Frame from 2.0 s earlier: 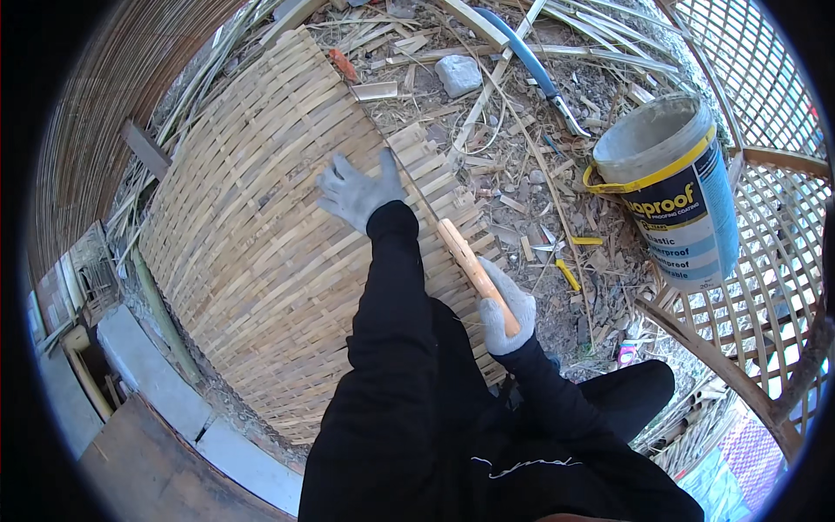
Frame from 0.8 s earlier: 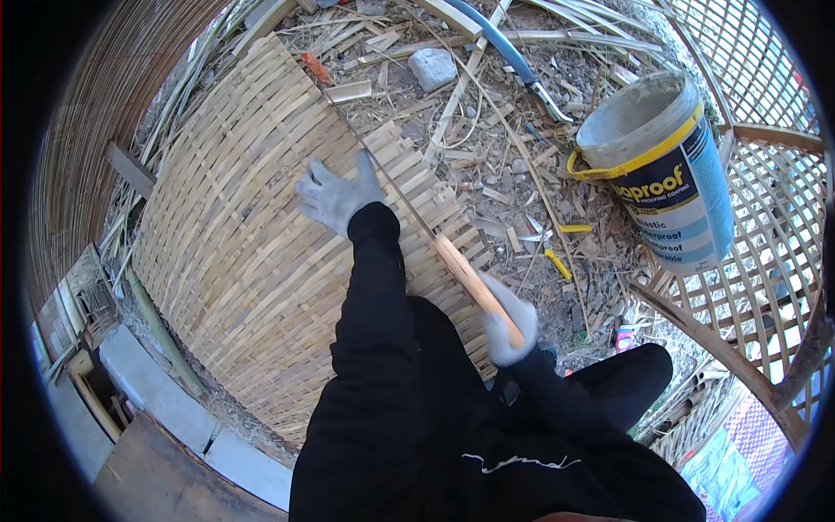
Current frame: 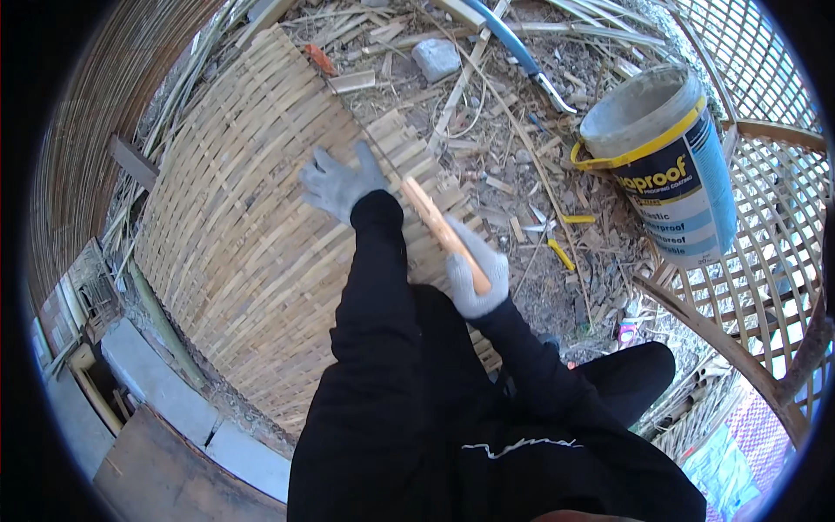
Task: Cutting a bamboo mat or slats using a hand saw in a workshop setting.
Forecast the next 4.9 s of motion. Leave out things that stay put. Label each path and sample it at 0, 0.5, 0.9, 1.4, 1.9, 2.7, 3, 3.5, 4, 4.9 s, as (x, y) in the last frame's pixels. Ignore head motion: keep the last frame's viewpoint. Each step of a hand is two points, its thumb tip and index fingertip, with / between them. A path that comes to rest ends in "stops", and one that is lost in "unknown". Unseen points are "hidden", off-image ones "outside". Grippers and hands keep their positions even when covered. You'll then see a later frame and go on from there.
hand saw with wooden handle: (415, 194) (414, 192) (435, 224) (484, 141) (468, 139) (468, 139) (468, 139) (477, 147) (539, 139) (451, 232)
left hand: (364, 149)/(320, 155) (367, 145)/(323, 151) (364, 144)/(318, 151) (364, 143)/(317, 150) (362, 143)/(316, 151) (354, 141)/(320, 143) (366, 179)/(335, 160) (411, 245)/(377, 215) (424, 247)/(386, 215) (447, 362)/(451, 333)
right hand: (456, 263)/(458, 225) (451, 251)/(454, 215) (490, 305)/(490, 267) (508, 241)/(524, 198) (432, 194)/(428, 169) (388, 151)/(399, 134) (453, 201)/(446, 196) (514, 244)/(506, 225) (565, 211)/(564, 203) (647, 281)/(631, 298)

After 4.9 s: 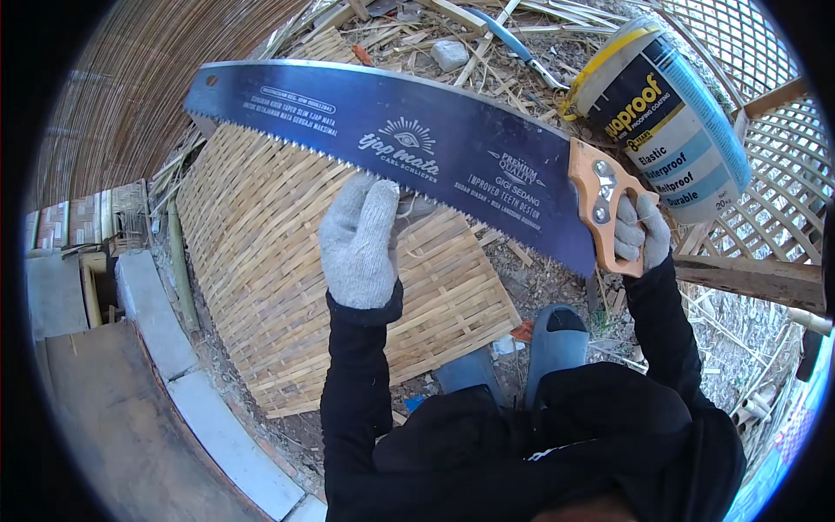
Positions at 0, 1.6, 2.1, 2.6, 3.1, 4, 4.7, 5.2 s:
hand saw with wooden handle: (437, 150) (436, 159) (428, 160) (434, 156) (452, 144) (478, 141) (469, 152) (497, 163)
left hand: (385, 187)/(395, 162) (406, 200)/(412, 200) (429, 200)/(427, 200) (435, 195)/(434, 202) (445, 171)/(451, 179) (518, 237)/(513, 224) (429, 165)/(437, 154) (462, 201)/(482, 201)
right hand: (647, 191)/(635, 218) (619, 215)/(589, 210) (574, 229)/(549, 242) (560, 248)/(538, 259) (566, 244)/(547, 256) (643, 218)/(635, 238) (615, 223)/(610, 228) (635, 206)/(631, 232)

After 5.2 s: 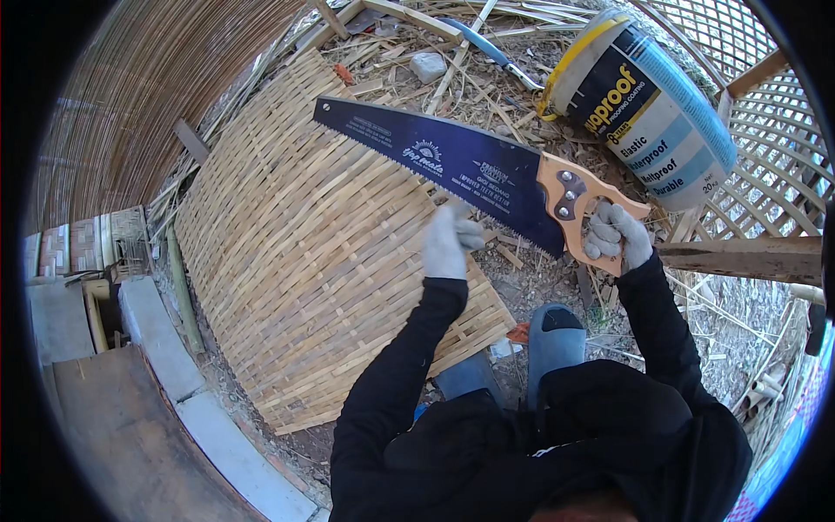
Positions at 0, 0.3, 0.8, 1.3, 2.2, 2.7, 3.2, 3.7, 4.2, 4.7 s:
hand saw with wooden handle: (475, 170) (478, 157) (477, 162) (475, 158) (478, 161) (480, 160) (478, 160) (479, 160) (498, 104) (405, 86)
left hand: (443, 211)/(464, 209) (531, 264)/(536, 250) (412, 178)/(436, 171) (451, 200)/(457, 194) (470, 214)/(468, 204) (478, 221)/(475, 209) (457, 214)/(449, 199) (419, 204)/(424, 198) (377, 180)/(361, 178) (365, 135)/(345, 135)
right hand: (616, 198)/(615, 225) (619, 198)/(619, 221) (627, 195)/(616, 215) (630, 192)/(624, 215) (628, 192)/(614, 209) (629, 192)/(606, 206) (628, 191)/(615, 209) (623, 191)/(611, 209) (579, 181)/(576, 171) (453, 124)/(458, 122)

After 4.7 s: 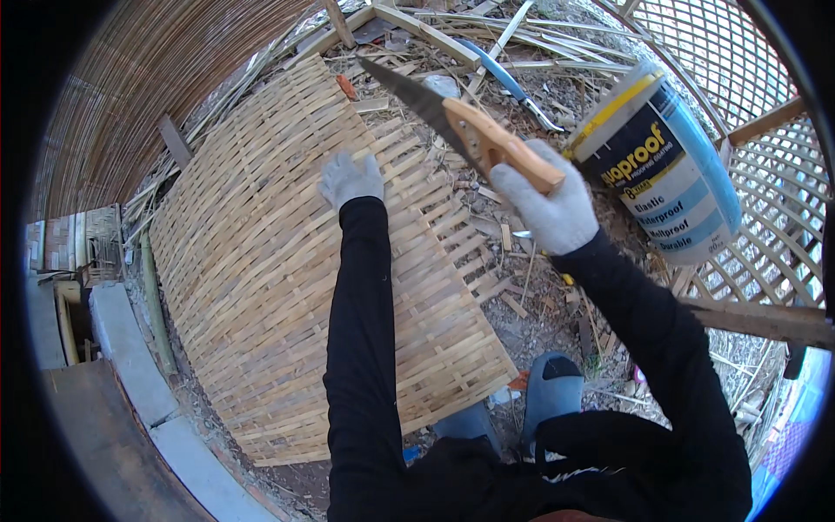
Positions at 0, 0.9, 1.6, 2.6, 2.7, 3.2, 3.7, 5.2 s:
hand saw with wooden handle: (450, 120) (416, 160) (413, 162) (415, 166) (416, 166) (421, 169) (432, 178) (427, 170)
left hand: (374, 158)/(350, 154) (359, 157)/(325, 155) stops
right hand: (501, 176)/(502, 171) (462, 242)/(469, 234) (483, 205)/(474, 204) (486, 210)/(478, 209) (480, 211)/(474, 210) (493, 211)/(485, 223) (513, 214)/(503, 226) (512, 195)/(488, 215)

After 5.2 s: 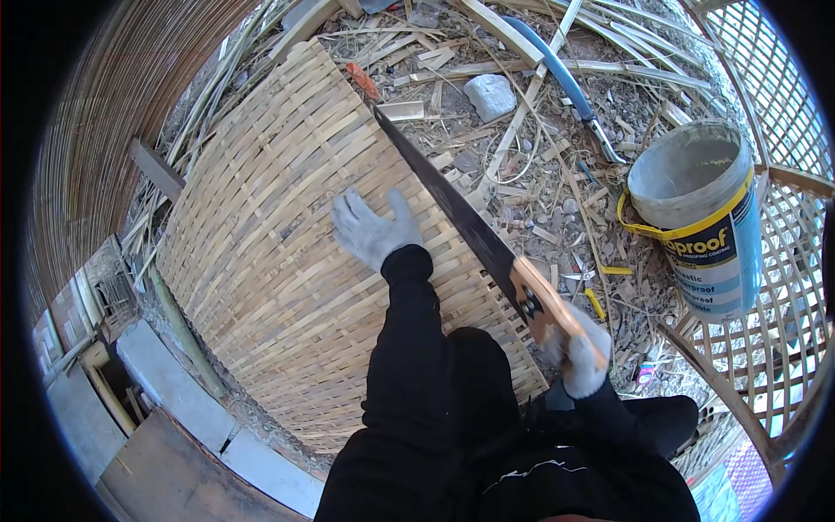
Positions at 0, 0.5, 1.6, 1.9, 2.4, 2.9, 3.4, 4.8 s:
hand saw with wooden handle: (491, 251) (496, 256) (459, 195) (506, 256) (464, 200) (495, 241) (497, 234) (479, 219)
right hand: (583, 330)/(549, 303) (595, 335)/(560, 306) (545, 256)/(520, 238) (611, 336)/(569, 311) (548, 255)/(521, 243) (595, 305)/(553, 289) (592, 303)/(555, 288) (558, 287)/(537, 257)

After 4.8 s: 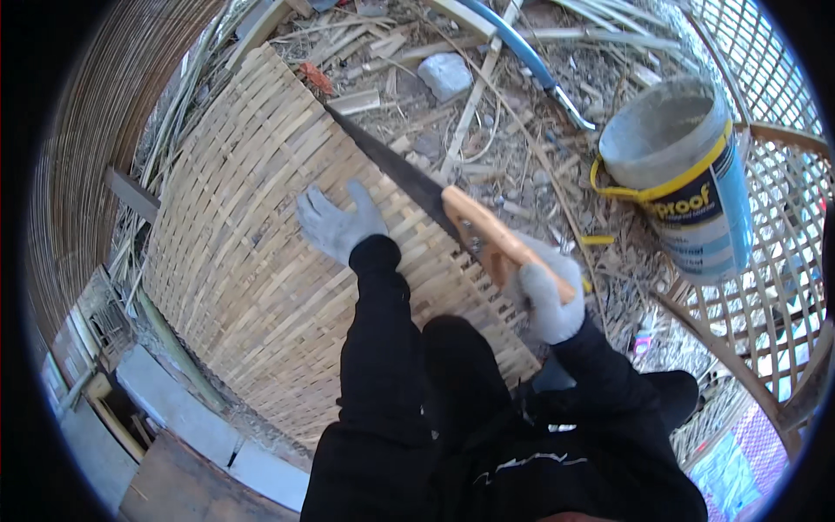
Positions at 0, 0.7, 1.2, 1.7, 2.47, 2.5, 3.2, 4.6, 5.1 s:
hand saw with wooden handle: (437, 202) (422, 210) (449, 210) (463, 232) (461, 240) (458, 240) (456, 228) (465, 153) (465, 153)
right hand: (527, 265)/(504, 236) (524, 265)/(499, 247) (548, 286)/(518, 253) (559, 306)/(530, 273) (572, 321)/(535, 281) (564, 314)/(530, 277) (561, 308)/(528, 270) (424, 153)/(433, 137) (341, 203)/(319, 178)

